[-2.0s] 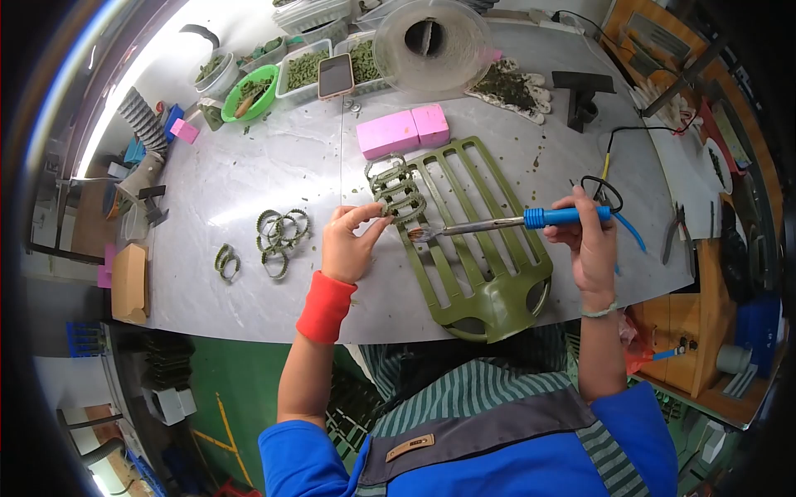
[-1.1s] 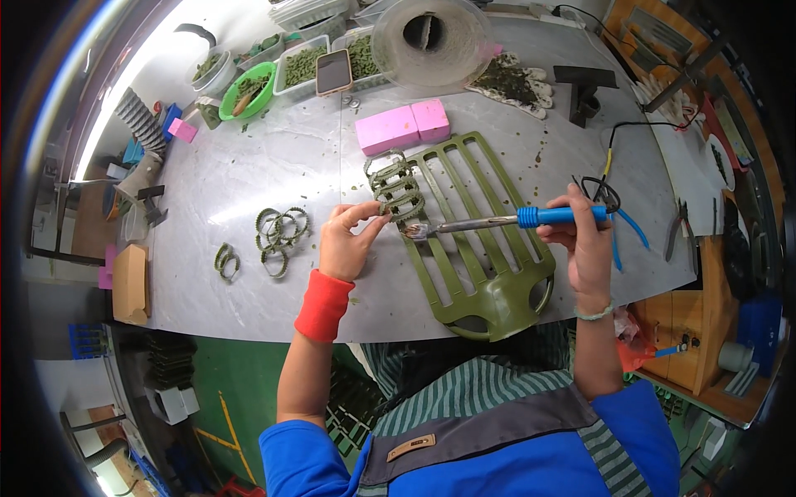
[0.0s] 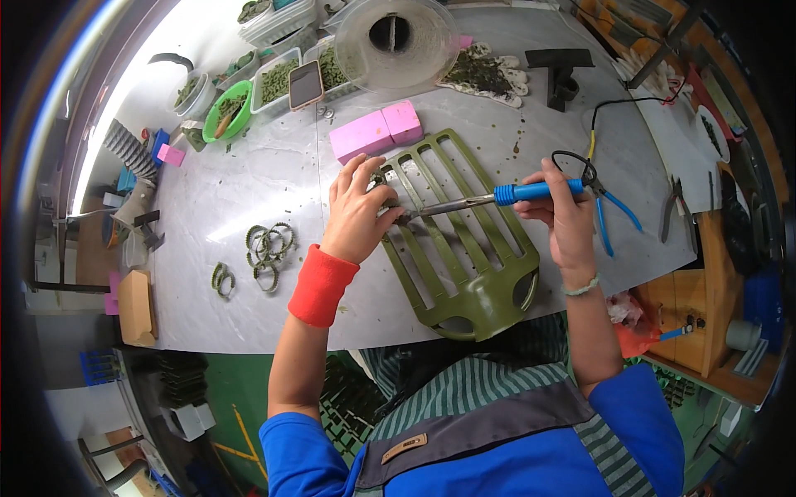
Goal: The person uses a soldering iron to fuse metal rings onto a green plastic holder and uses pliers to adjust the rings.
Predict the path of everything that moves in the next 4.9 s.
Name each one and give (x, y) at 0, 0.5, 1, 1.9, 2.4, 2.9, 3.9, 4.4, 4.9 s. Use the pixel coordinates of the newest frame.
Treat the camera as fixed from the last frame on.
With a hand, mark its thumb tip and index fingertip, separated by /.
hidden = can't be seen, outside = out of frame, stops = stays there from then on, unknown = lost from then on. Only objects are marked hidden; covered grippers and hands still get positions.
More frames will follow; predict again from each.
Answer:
blue-handled soldering iron: (495, 196) (524, 207) (522, 219) (537, 221) (527, 224) (489, 220) (515, 212) (506, 210) (534, 224)
green toothed ring with metal clip: (270, 245) (270, 245) (273, 246) (368, 243) (391, 227) (390, 227) hidden hidden (386, 228)
left hand: (396, 212)/(390, 202) (402, 209)/(398, 190) (269, 241)/(261, 253) (350, 260)/(351, 245) (373, 245)/(369, 231) (370, 242)/(369, 232) (398, 226)/(402, 208) (401, 227)/(404, 213) (335, 207)/(327, 190)
right hand: (548, 164)/(530, 180) (587, 167)/(567, 184) (590, 174)/(570, 193) (605, 179)/(581, 197) (591, 183)/(569, 201) (544, 185)/(525, 203) (576, 176)/(554, 194) (563, 174)/(544, 189) (599, 177)/(577, 198)

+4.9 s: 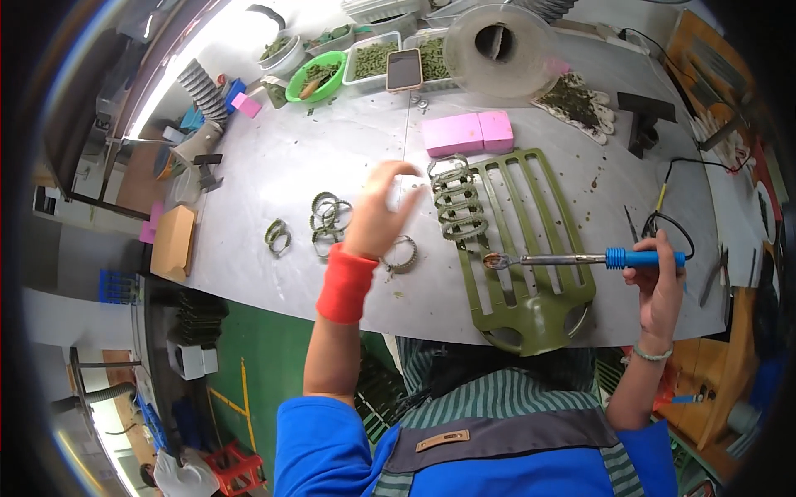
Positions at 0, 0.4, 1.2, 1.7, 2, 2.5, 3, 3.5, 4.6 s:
blue-handled soldering iron: (599, 258) (593, 261) (601, 267) (568, 259) (562, 257) (600, 263) (590, 252) (588, 249) (607, 272)
green toothed ring with metal clip: (341, 215) (325, 227) (472, 242) (469, 240) (469, 242) (470, 243) hidden hidden (469, 243)
green toothed ring with metal clip: (323, 221) (323, 221) (323, 221) (323, 221) (323, 221) (323, 221) (323, 221) (323, 221) (309, 229)
left hand: (419, 195)/(416, 176) (325, 219)/(312, 224) (448, 254)/(450, 236) (444, 253)/(448, 240) (444, 253)/(448, 241) (448, 244)/(448, 221) (477, 244)/(484, 232) (480, 246)/(485, 234) (305, 225)/(306, 224)
right hand: (665, 230)/(642, 244) (660, 231)/(637, 247) (666, 243)/(643, 256) (629, 236)/(606, 250) (621, 235)/(598, 248) (662, 240)/(637, 253) (648, 230)/(627, 242) (646, 226)/(626, 239) (673, 245)/(650, 258)

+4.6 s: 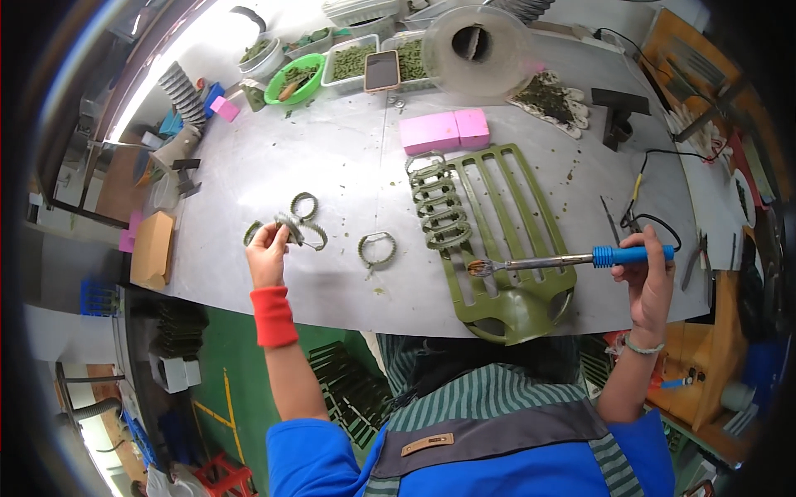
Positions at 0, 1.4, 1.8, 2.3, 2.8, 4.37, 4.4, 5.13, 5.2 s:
blue-handled soldering iron: (587, 258) (558, 262) (549, 260) (584, 262) (573, 254) (591, 274) (591, 273) (597, 274) (597, 274)
green toothed ring with metal clip: (289, 229) (454, 252) (452, 252) (454, 251) hidden (454, 253) stops
green toothed ring with metal clip: (310, 236) (333, 245) (333, 245) (333, 245) (333, 245) (346, 260) (355, 268) stops
left hand: (284, 226)/(285, 225) (430, 264)/(427, 248) (429, 263)/(427, 248) (435, 258)/(435, 233) (465, 253)/(465, 239) (327, 258)/(329, 256) (329, 257)/(331, 255) (279, 240)/(273, 230) (261, 242)/(255, 233)
right hand: (651, 228)/(629, 242) (618, 236)/(595, 250) (609, 235)/(587, 249) (647, 237)/(624, 251) (630, 228)/(609, 242) (659, 240)/(637, 256) (659, 240)/(637, 256) (666, 241)/(646, 258) (667, 241)/(646, 258)

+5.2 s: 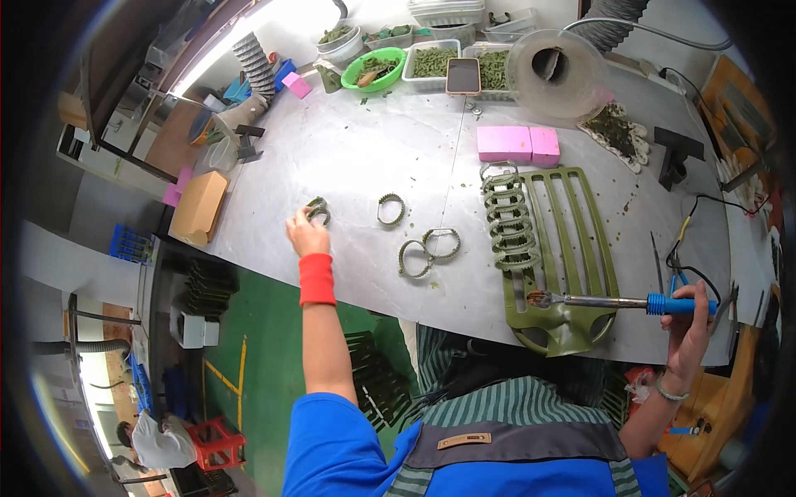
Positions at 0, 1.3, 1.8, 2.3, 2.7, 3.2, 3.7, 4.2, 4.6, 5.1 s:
blue-handled soldering iron: (639, 303) (643, 308) (616, 302) (602, 298) (630, 307) (625, 294) (635, 304) (636, 315) (638, 315) (646, 314)
green toothed ring with metal clip: (315, 209) (522, 278) (522, 274) (521, 275) (523, 274) (521, 276) stops
green toothed ring with metal clip: (320, 217) (320, 217) (320, 217) (320, 217) (320, 217) (320, 217) (320, 217) (326, 217) (344, 220) (349, 221)
left hand: (319, 218)/(314, 208) (489, 281)/(501, 263) (491, 278)/(498, 261) (491, 279)/(498, 262) (499, 282)/(508, 260) (523, 280)/(532, 266) (527, 283)/(537, 267) (333, 216)/(321, 214) (343, 234)/(334, 224) (343, 241)/(342, 235)
right hand: (705, 282)/(684, 295) (705, 290)/(682, 300) (674, 283)/(652, 293) (661, 281)/(638, 291) (689, 288)/(666, 299) (681, 278)/(659, 288) (694, 284)/(675, 293) (701, 291)/(678, 304) (704, 291)/(683, 303) (710, 292)/(687, 303)

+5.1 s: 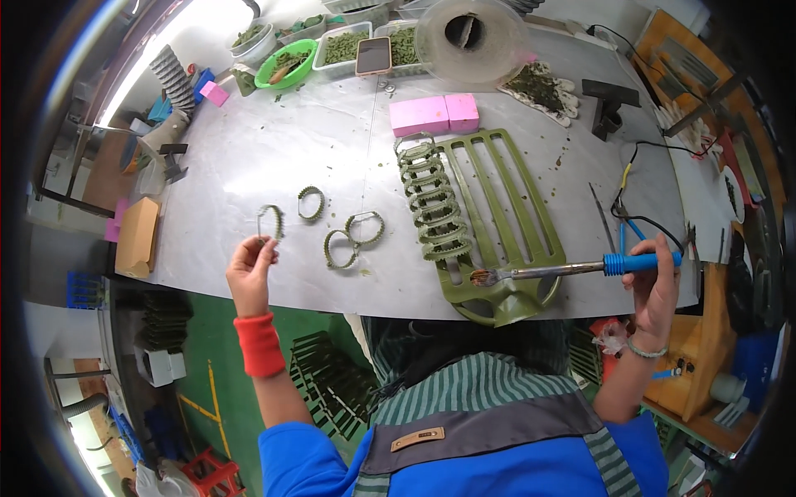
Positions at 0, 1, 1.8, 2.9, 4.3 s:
blue-handled soldering iron: (597, 266) (604, 271) (617, 235) (613, 231) (639, 102)
green toothed ring with metal clip: (270, 222) (455, 263) (391, 273) (452, 272) (376, 259)
left hand: (267, 244)/(267, 238) (428, 275)/(433, 254) (367, 286)/(370, 271) (423, 288)/(429, 267) (464, 315)/(463, 294)
right hand: (665, 234)/(641, 249) (669, 241)/(647, 255) (695, 214)/(675, 224) (691, 218)/(672, 226) (658, 147)/(646, 150)

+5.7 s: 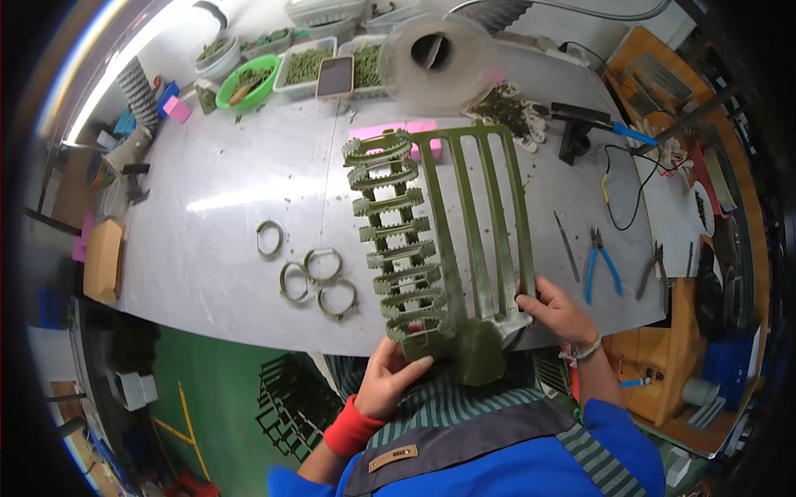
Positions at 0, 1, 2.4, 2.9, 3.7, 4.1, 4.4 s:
green slotted plastic holder: (463, 252) (352, 267) (453, 257) (433, 201) (234, 96) (199, 102) (186, 102)
green toothed ring with metal clip: (269, 239) (269, 239) (269, 239) (269, 239) (236, 263) (229, 274) (238, 277)
left hand: (428, 362)/(419, 324) (310, 381)/(298, 332) (384, 361)/(393, 319) (278, 301)/(292, 290) (249, 283)/(246, 277) (244, 292)/(237, 287) (252, 297)/(245, 292)
right hand: (520, 298)/(514, 293) (425, 304)/(412, 308) (513, 311)/(508, 320) (490, 269)/(481, 270) (249, 155)/(261, 151) (223, 146)/(233, 138) (204, 135)/(215, 129)

